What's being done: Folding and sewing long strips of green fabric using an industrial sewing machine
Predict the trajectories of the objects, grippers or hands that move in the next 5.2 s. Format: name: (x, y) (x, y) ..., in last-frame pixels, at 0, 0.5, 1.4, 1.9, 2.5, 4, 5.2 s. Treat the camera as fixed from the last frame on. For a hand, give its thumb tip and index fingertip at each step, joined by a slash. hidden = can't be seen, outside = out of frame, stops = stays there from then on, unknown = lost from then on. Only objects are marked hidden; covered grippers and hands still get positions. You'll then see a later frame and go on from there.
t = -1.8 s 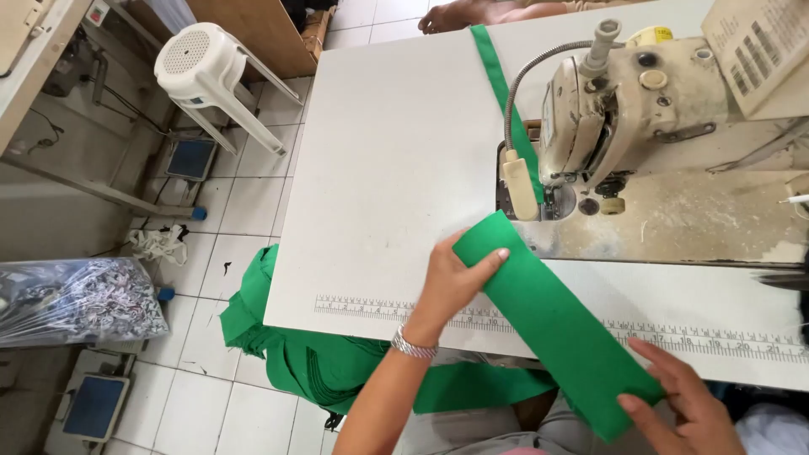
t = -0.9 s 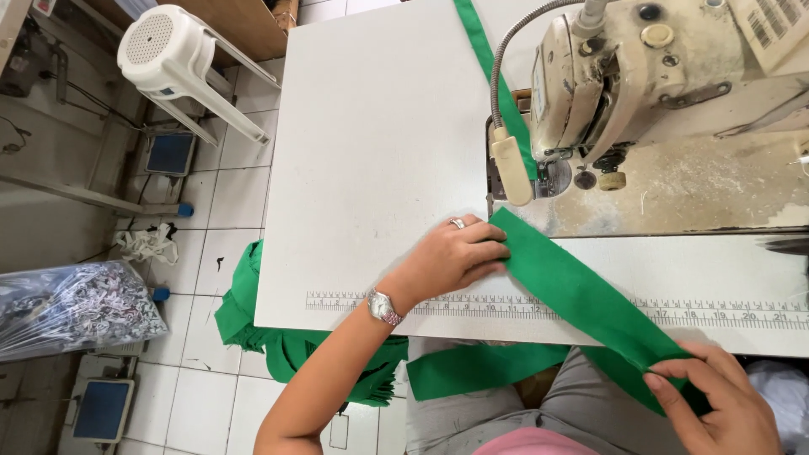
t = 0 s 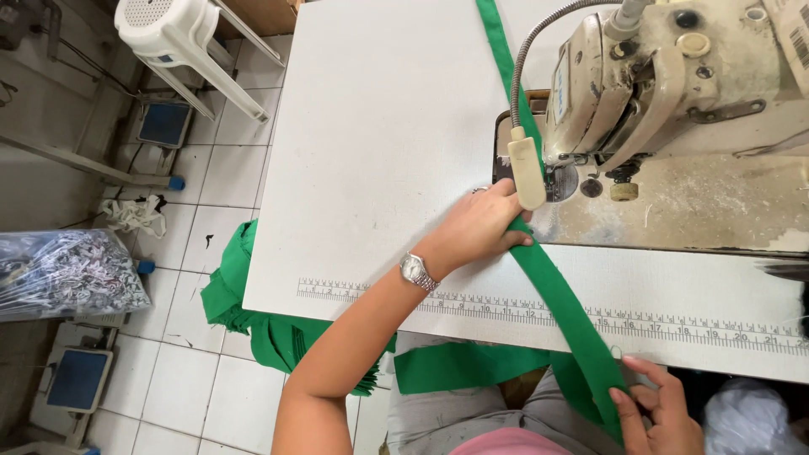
long green fabric strip: (579, 329) (567, 322) (549, 313) (555, 311) (555, 312) (542, 349) (545, 319)
left hand: (528, 244)/(520, 222) (527, 251)/(522, 228) (526, 247)/(518, 238) (535, 242)/(531, 237) (533, 239)/(526, 238) (543, 318)/(542, 305) (538, 321)/(532, 325)
right hand: (618, 389)/(632, 359) (638, 336)/(629, 314) (541, 286)/(546, 262) (547, 270)/(548, 265) (551, 271)/(554, 277) (562, 326)/(562, 306) (560, 317)/(562, 308)

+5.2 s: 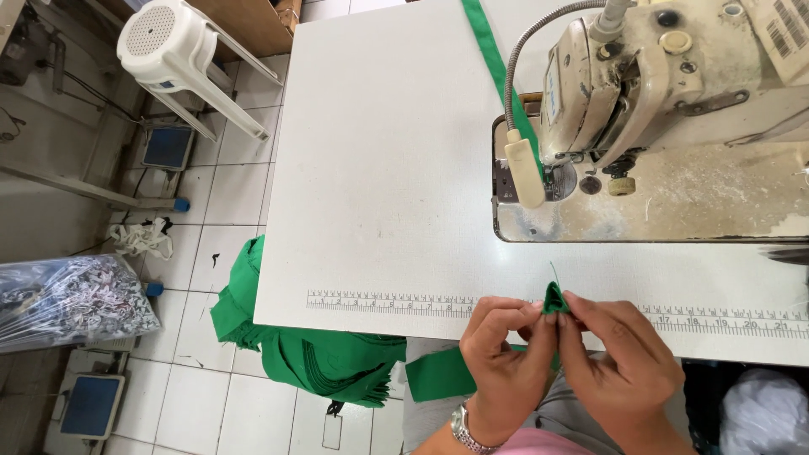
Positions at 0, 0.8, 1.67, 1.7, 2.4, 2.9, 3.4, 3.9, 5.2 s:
long green fabric strip: (554, 310) (554, 321) (572, 321) (573, 323) (570, 351) (550, 331) (540, 324) (533, 329) (519, 335)
left hand: (547, 312)/(540, 316) (549, 324)/(538, 337) (574, 339)/(568, 339) (572, 340)/(567, 339) (579, 348)/(572, 328) (537, 310)/(532, 301) (532, 309)/(528, 304) (518, 304)/(513, 300) (505, 300)/(500, 295)
right hand: (568, 307)/(569, 297) (568, 329)/(574, 322) (593, 327)/(590, 318) (593, 329)/(590, 320) (587, 345)/(595, 340) (551, 359)/(575, 345) (544, 335)/(554, 328) (545, 346)/(555, 324) (533, 336)/(533, 326)

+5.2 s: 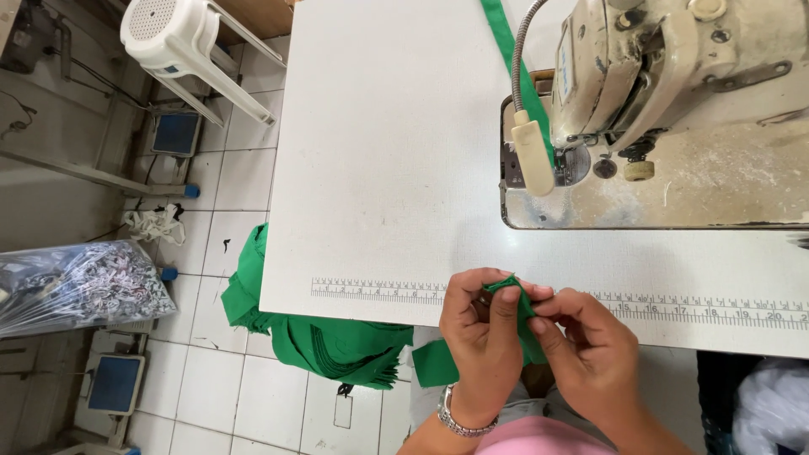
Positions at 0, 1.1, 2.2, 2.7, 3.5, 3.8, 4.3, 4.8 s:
long green fabric strip: (525, 324) (535, 318) (567, 304) (573, 301) (569, 298) (569, 287) stops
left hand: (509, 288)/(504, 283) (527, 276)/(528, 261) (563, 218)/(569, 197) (562, 212)/(549, 216) (555, 229)/(561, 195) (555, 192)/(553, 183) (554, 193)/(555, 173) (545, 196)/(551, 174)
right hand: (540, 324)/(539, 314) (549, 315)/(544, 303) (569, 276)/(563, 262) (567, 272)/(565, 257) (576, 273)/(565, 241) (569, 240)/(559, 213) (569, 234)/(559, 211) (570, 230)/(556, 206)

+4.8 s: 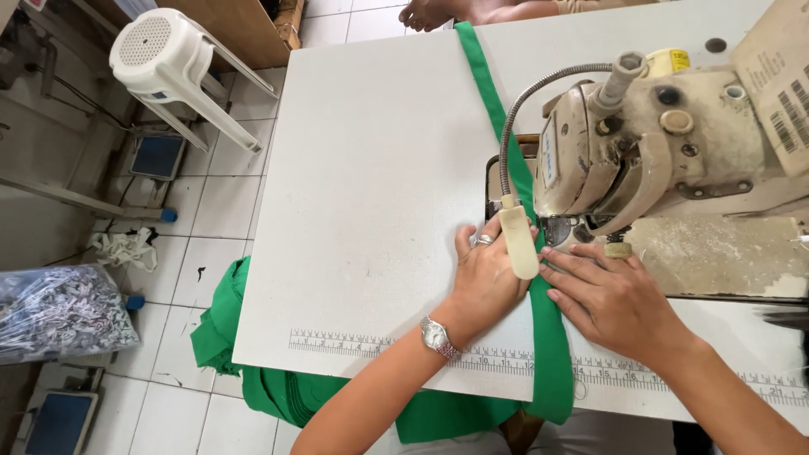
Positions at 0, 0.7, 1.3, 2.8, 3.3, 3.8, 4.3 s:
long green fabric strip: (550, 348) (549, 352) (533, 378) (518, 369) (520, 383) (519, 378) (523, 372)
left hand: (529, 258)/(535, 236) (542, 278)/(539, 251) (509, 401)/(504, 401) (499, 401)/(483, 396) (494, 398)/(495, 396) (498, 400)/(501, 400) (503, 404)/(501, 401)
right hand: (553, 293)/(540, 268) (557, 298)/(550, 259) (561, 400)/(555, 369) (535, 416)/(514, 401) (540, 421)/(543, 415) (546, 434)/(520, 420) (536, 432)/(542, 435)

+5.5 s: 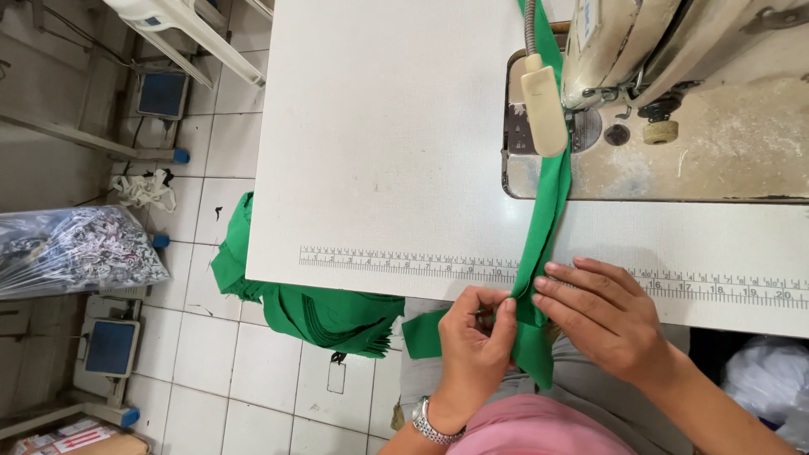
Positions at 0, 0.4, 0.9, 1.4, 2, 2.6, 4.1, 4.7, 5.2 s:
long green fabric strip: (531, 278) (548, 271) (555, 270) (563, 261) (564, 262) (563, 259) (535, 231) (548, 235) (550, 232)
left hand: (510, 301)/(510, 306) (522, 314)/(527, 327) (542, 311)/(538, 319) (549, 310)/(553, 317) (569, 303)/(569, 305) (560, 313)/(567, 307) (542, 268)/(525, 267) (558, 297)/(546, 298) (563, 302)/(551, 304)
right hand: (554, 308)/(535, 299) (562, 318)/(553, 314) (572, 325)/(566, 318) (585, 327)/(570, 319) (585, 329)/(576, 328) (582, 329)/(565, 320) (558, 211)/(550, 198) (565, 182)/(561, 178) (570, 170)/(566, 161)

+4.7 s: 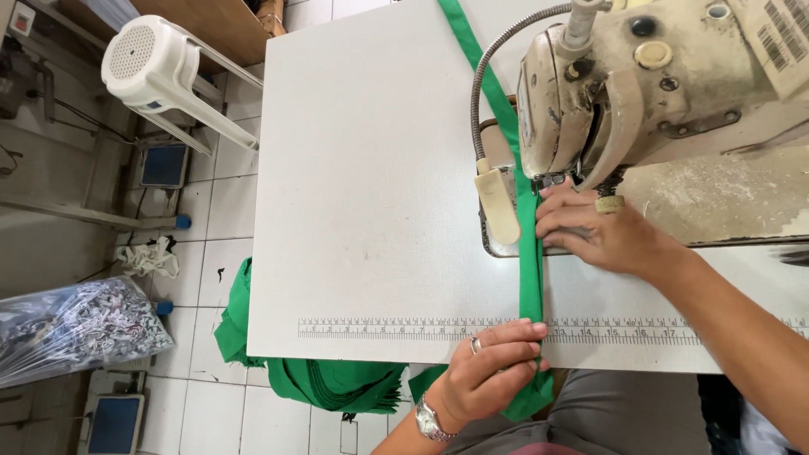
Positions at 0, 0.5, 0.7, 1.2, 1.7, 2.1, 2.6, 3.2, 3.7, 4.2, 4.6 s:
left hand: (545, 363)/(534, 365) (550, 368)/(539, 371) (549, 366)/(535, 373) (544, 350)/(527, 351) (558, 367)/(550, 368) (550, 361)/(533, 361) (549, 358)/(530, 356) (561, 365)/(540, 362) (522, 250)/(531, 211) (526, 245)/(543, 227) (507, 248)/(529, 217)
right hand: (542, 242)/(538, 238) (545, 230)/(539, 223) (545, 258)/(528, 247) (549, 255)/(531, 251) (566, 300)/(544, 286) (575, 250)/(558, 237) (555, 204)/(556, 213) (562, 267)/(537, 258) (554, 275)/(537, 268) (548, 268)/(540, 261) (543, 237)/(532, 231)

